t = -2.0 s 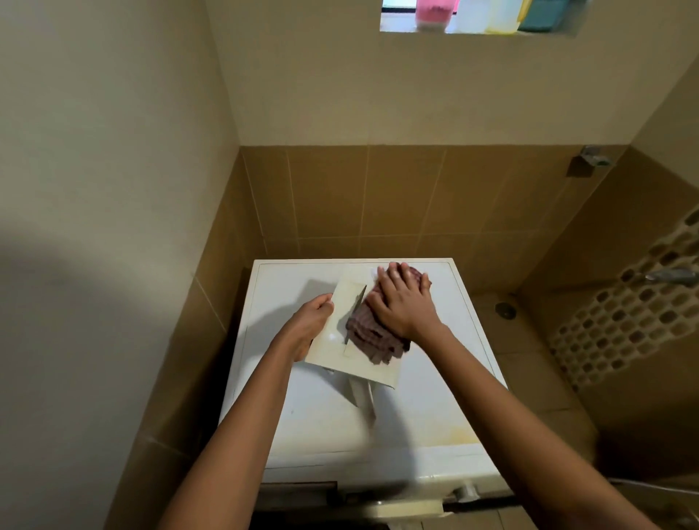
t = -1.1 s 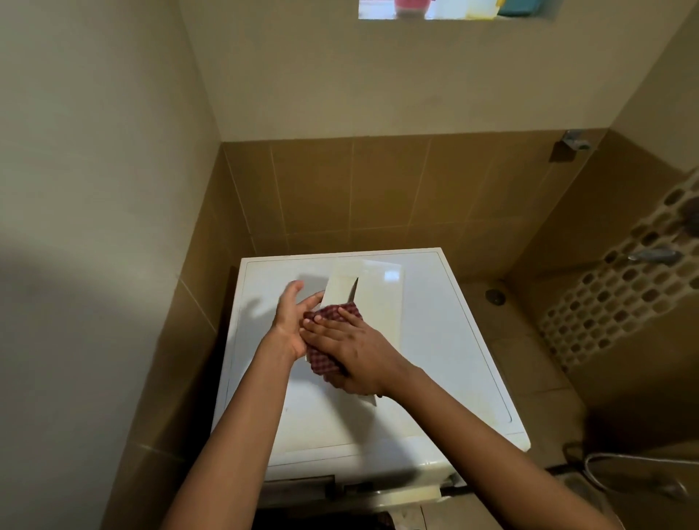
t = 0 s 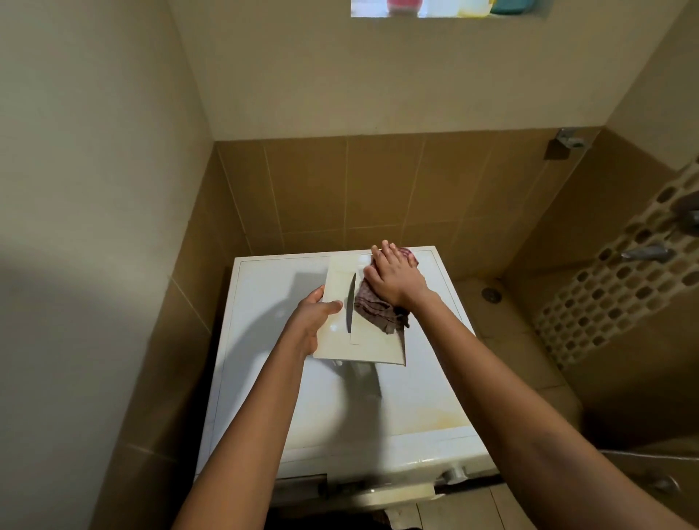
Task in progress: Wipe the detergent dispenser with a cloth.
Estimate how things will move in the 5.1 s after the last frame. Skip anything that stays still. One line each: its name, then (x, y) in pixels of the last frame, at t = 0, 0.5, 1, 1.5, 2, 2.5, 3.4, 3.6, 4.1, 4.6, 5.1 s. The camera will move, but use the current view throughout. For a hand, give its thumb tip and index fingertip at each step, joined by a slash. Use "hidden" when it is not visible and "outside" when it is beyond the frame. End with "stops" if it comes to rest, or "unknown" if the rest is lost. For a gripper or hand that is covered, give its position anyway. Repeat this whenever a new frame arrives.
white detergent dispenser drawer: (362, 313) (361, 312) (360, 312) (359, 312) (364, 312) (363, 316) (362, 317) (360, 319) (356, 320) (357, 320) (348, 325)
maroon checkered cloth: (383, 295) (384, 353) (352, 314) (353, 344) (373, 320) (378, 338) (362, 308) (338, 335) (353, 371) (366, 288) (355, 362)
left hand: (339, 303)/(338, 289) (336, 299)/(335, 291) (329, 289)/(348, 301) (324, 298)/(333, 303) (335, 291)/(339, 297) (330, 295)/(333, 294) (335, 291)/(340, 302) (335, 293)/(346, 306) (322, 303)/(330, 305) (326, 296)/(325, 299) (313, 308)/(317, 310)
right hand: (369, 266)/(376, 246) (356, 340)/(359, 299) (335, 280)/(349, 248) (330, 310)/(338, 316) (341, 288)/(349, 291) (329, 320)/(344, 324) (350, 266)/(353, 263) (329, 289)/(342, 265) (325, 336)/(337, 295) (362, 253)/(368, 249) (357, 324)/(380, 315)

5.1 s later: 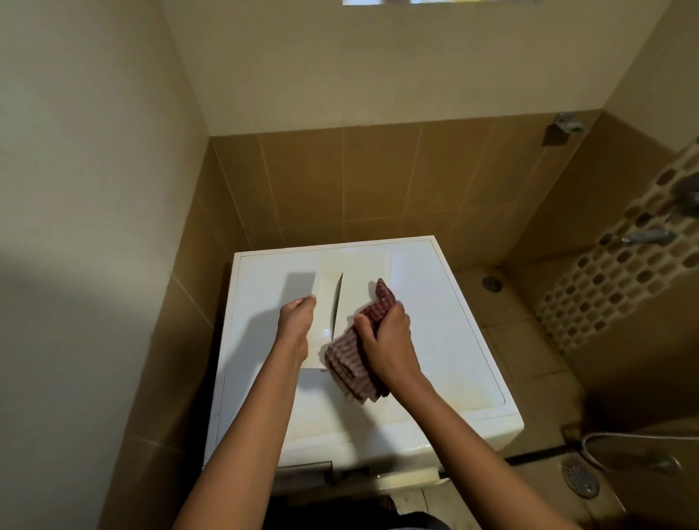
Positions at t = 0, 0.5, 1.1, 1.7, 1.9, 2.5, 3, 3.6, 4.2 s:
white detergent dispenser drawer: (348, 315) (341, 336) (332, 355) (343, 363) (342, 365) (345, 364) stops
maroon checkered cloth: (356, 350) (330, 376) (325, 416) (349, 327) (341, 326) (321, 322) (328, 339) (328, 347) (326, 325)
left hand: (313, 299)/(317, 301) (297, 321)/(295, 328) (314, 347)/(306, 359) (309, 333)/(303, 340) (297, 321)/(302, 332) (304, 330)/(310, 332) (307, 334)/(311, 340) (313, 314)/(314, 336) (309, 314)/(313, 333)
right hand: (357, 313)/(380, 303) (330, 345)/(335, 352) (309, 394)/(310, 388) (356, 305)/(346, 315) (341, 304)/(342, 311) (316, 311)/(322, 310) (314, 339)/(318, 335) (320, 338)/(319, 337) (322, 310)/(321, 309)

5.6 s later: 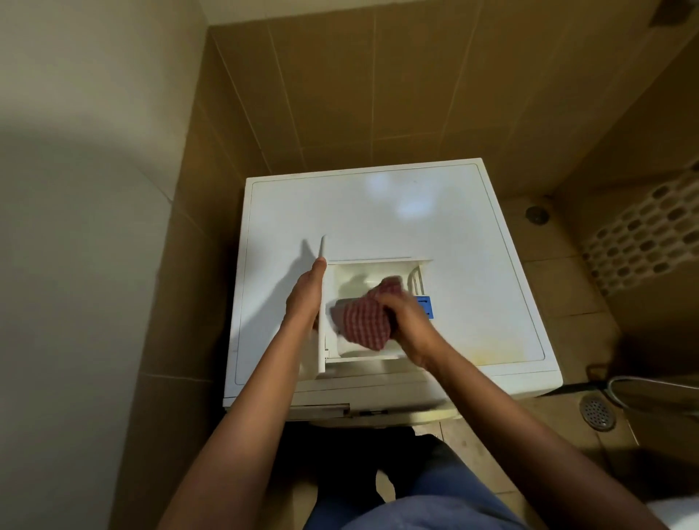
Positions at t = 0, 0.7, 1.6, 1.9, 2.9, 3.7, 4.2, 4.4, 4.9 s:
maroon checkered cloth: (367, 317) (387, 275) (364, 263) (348, 273) (353, 297) (381, 312) (355, 324) (380, 327) (368, 326)
left hand: (321, 254)/(323, 268) (331, 242)/(331, 276) (310, 249)/(331, 272) (309, 254)/(330, 271) (319, 243)/(332, 276) (334, 246)/(333, 276) (332, 245)/(332, 275) (332, 245)/(334, 279) (338, 278)/(322, 295)
right hand: (373, 299)/(368, 296) (371, 279)/(390, 276) (382, 255)/(367, 246) (348, 295)/(337, 291) (338, 339)/(338, 288) (359, 323)/(356, 314) (350, 322)/(357, 302) (390, 315)/(388, 311) (354, 371)/(358, 343)

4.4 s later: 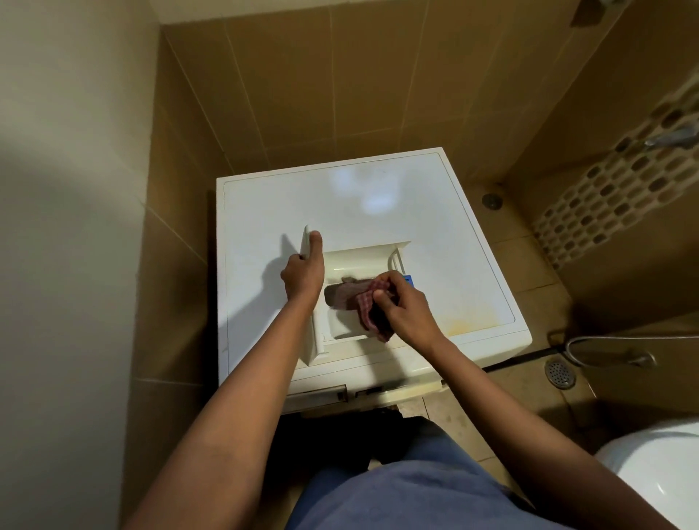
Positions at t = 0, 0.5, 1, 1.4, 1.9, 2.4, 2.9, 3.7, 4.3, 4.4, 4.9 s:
maroon checkered cloth: (369, 305) (356, 307) (344, 325) (384, 316) (347, 323) (400, 278) (382, 283) (380, 287) (397, 265) (397, 264) (415, 277)
left hand: (315, 233)/(318, 267) (323, 264)/(308, 284) (322, 261)/(307, 281) (323, 265)/(313, 280) (321, 257)/(307, 276) (319, 258)/(305, 278) (318, 260)/(301, 278) (319, 261)/(310, 276) (321, 275)/(314, 268) (321, 283)/(316, 269) (321, 277)/(308, 259)
right hand: (377, 292)/(375, 289) (348, 351)/(348, 324) (339, 339)/(338, 319) (382, 333)/(385, 326) (349, 336)/(346, 335) (390, 298)/(402, 276) (370, 315)/(373, 293) (384, 321)/(377, 301) (389, 285)/(395, 269) (387, 278)/(398, 258) (416, 291)/(415, 280)

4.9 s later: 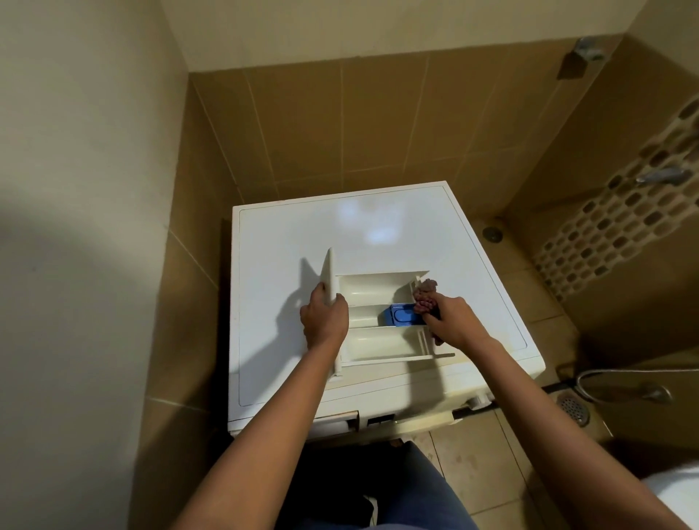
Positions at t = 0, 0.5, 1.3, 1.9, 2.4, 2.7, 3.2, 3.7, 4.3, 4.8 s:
maroon checkered cloth: (427, 301) (433, 302) (394, 274) (437, 280) (425, 286) (442, 322) (429, 341) (361, 351) (367, 345) (365, 352)
right hand: (428, 314)/(426, 304) (434, 302)/(427, 302) (374, 283)/(369, 280) (444, 288)/(428, 271) (434, 302)/(420, 285) (451, 319)/(440, 317) (437, 346)/(429, 335) (352, 364)/(364, 359) (363, 359)/(382, 367) (353, 366)/(351, 344)

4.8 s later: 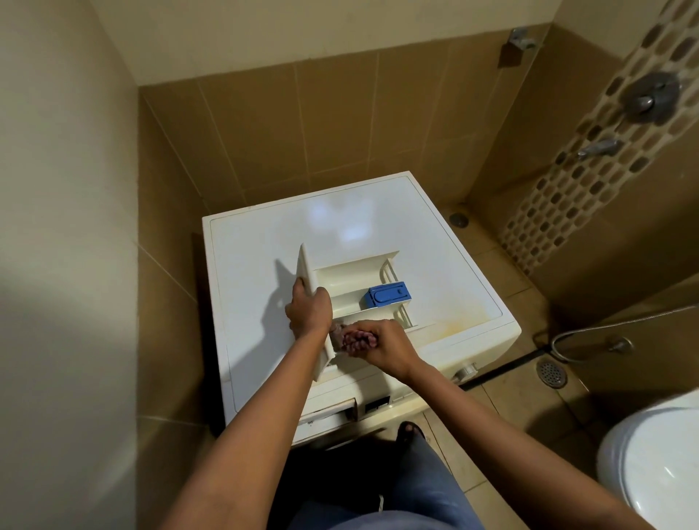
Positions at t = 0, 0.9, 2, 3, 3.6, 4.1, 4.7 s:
white detergent dispenser drawer: (354, 303) (353, 302) (340, 303) (314, 293) stops
maroon checkered cloth: (355, 339) (407, 329) (454, 293) (376, 299) (381, 294) (374, 291) (376, 251)
left hand: (317, 295)/(304, 276) (319, 294)/(309, 278) (290, 294)/(296, 287) (267, 294)/(267, 289) stops
right hand: (344, 354)/(340, 333) (416, 339)/(404, 325) (455, 292)/(453, 283) (379, 313)/(363, 300) (382, 312)/(385, 293) (376, 305)/(374, 294) (369, 230)/(370, 236)

